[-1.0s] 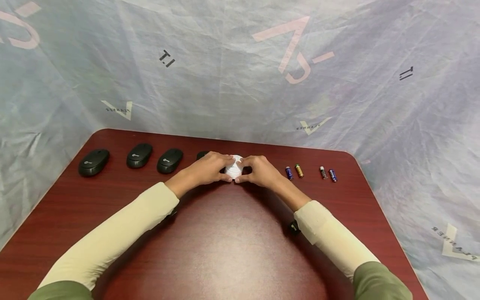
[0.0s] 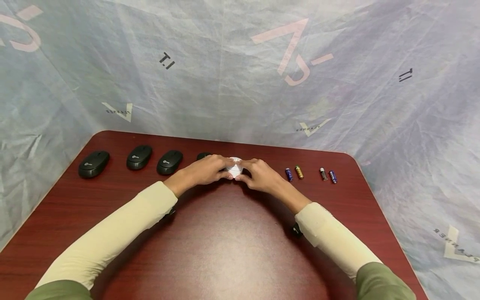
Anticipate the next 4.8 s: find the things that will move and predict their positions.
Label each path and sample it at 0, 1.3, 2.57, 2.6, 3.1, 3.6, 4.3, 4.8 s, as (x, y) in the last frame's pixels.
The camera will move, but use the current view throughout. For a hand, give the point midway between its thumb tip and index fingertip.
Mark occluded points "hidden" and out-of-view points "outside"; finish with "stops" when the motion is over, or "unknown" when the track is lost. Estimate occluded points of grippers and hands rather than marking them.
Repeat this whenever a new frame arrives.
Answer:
white computer mouse: (235, 168) (238, 179) (238, 182) (238, 182) (235, 175) (235, 170) (240, 171) (237, 177)
white battery cover: hidden hidden (238, 169) (238, 169) (237, 163) (237, 157) (243, 158) (242, 164)
left hand: (236, 171) (240, 167) (241, 168) (240, 167) (237, 159) (234, 156) (239, 164) (238, 170)
right hand: (235, 171) (243, 169) (242, 173) (242, 173) (237, 167) (236, 163) (244, 159) (245, 164)

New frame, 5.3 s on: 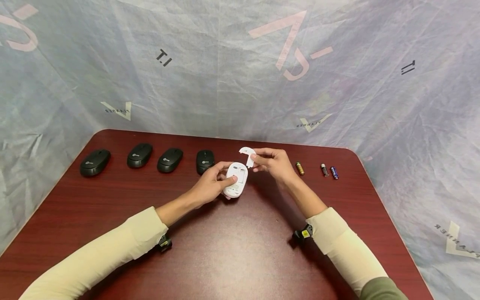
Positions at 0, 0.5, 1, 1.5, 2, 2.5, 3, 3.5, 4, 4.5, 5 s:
white battery cover: (248, 155) (260, 166) (258, 171) stops
blue AA battery: (289, 171) (289, 171) (289, 171) (289, 171) (289, 171) (289, 171) (289, 172) (287, 168) (272, 172) (258, 174) (248, 176)
right hand: (252, 155) (261, 164) (262, 171) (262, 171) (275, 169) (295, 164) (291, 166) (285, 165) (270, 165) (258, 166) (250, 168)

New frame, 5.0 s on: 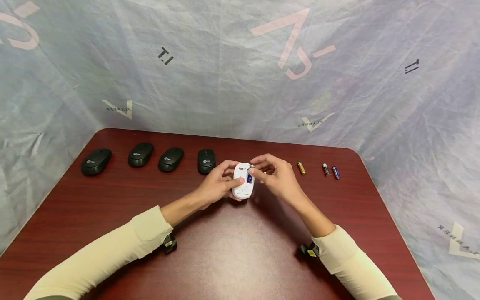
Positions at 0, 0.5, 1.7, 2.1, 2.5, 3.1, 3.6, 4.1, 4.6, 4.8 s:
right hand: (251, 167) (250, 171) (250, 170) (250, 170) (253, 168) (262, 167) (259, 170) (260, 167) (263, 160) (261, 160)

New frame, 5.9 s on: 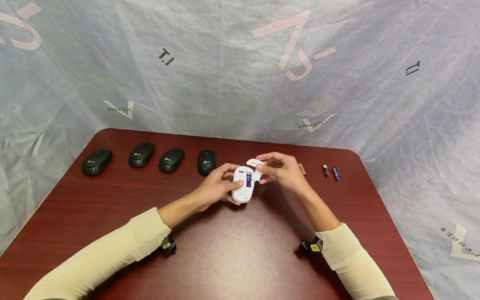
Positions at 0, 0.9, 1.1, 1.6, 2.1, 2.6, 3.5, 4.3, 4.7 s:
white computer mouse: (243, 184) (244, 184) (243, 182) (242, 182) (243, 183) (243, 184) (241, 185) (240, 189) (240, 202)
white battery cover: (256, 167) (247, 167) (246, 168) (245, 169) (245, 170) (246, 172) (244, 174) hidden hidden
left hand: (245, 177) (245, 175) (245, 174) (244, 174) (245, 175) (246, 176) (243, 174) (240, 192) (238, 206)
right hand: (257, 164) (251, 163) (250, 164) (246, 166) (247, 170) (247, 174) (246, 177) (243, 191) (244, 204)

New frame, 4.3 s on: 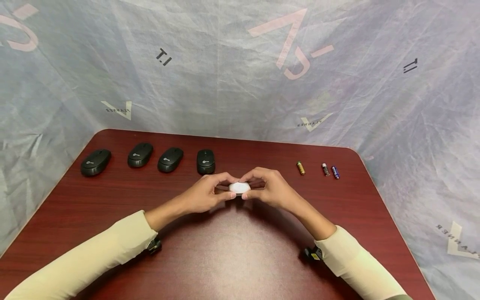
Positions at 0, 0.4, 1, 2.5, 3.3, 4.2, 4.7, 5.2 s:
white computer mouse: (239, 188) (239, 201) (237, 204) (237, 203) (236, 202) (216, 204) (197, 203) (164, 197)
left hand: (238, 191) (237, 206) (232, 215) (245, 213) (247, 212) (223, 215) (203, 213) (171, 207)
right hand: (242, 191) (243, 204) (242, 215) (238, 179) (217, 163) (206, 165) (209, 167) unknown

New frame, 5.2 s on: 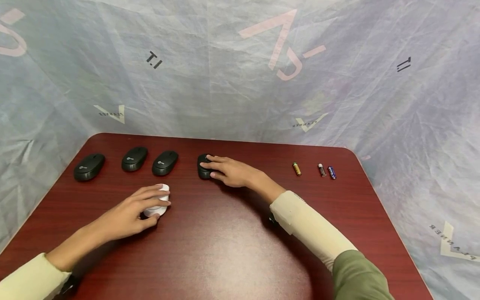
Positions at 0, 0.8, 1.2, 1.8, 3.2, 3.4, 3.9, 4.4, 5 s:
white computer mouse: (157, 201) (107, 188) (105, 187) stops
black computer mouse: (204, 166) (206, 167) (211, 169) (219, 173) (238, 183) (238, 183) (237, 181) (237, 173) (236, 180)
left hand: (165, 211) (116, 196) (115, 195) (186, 195) (237, 187) (237, 187) (237, 181) (236, 169) (235, 167)

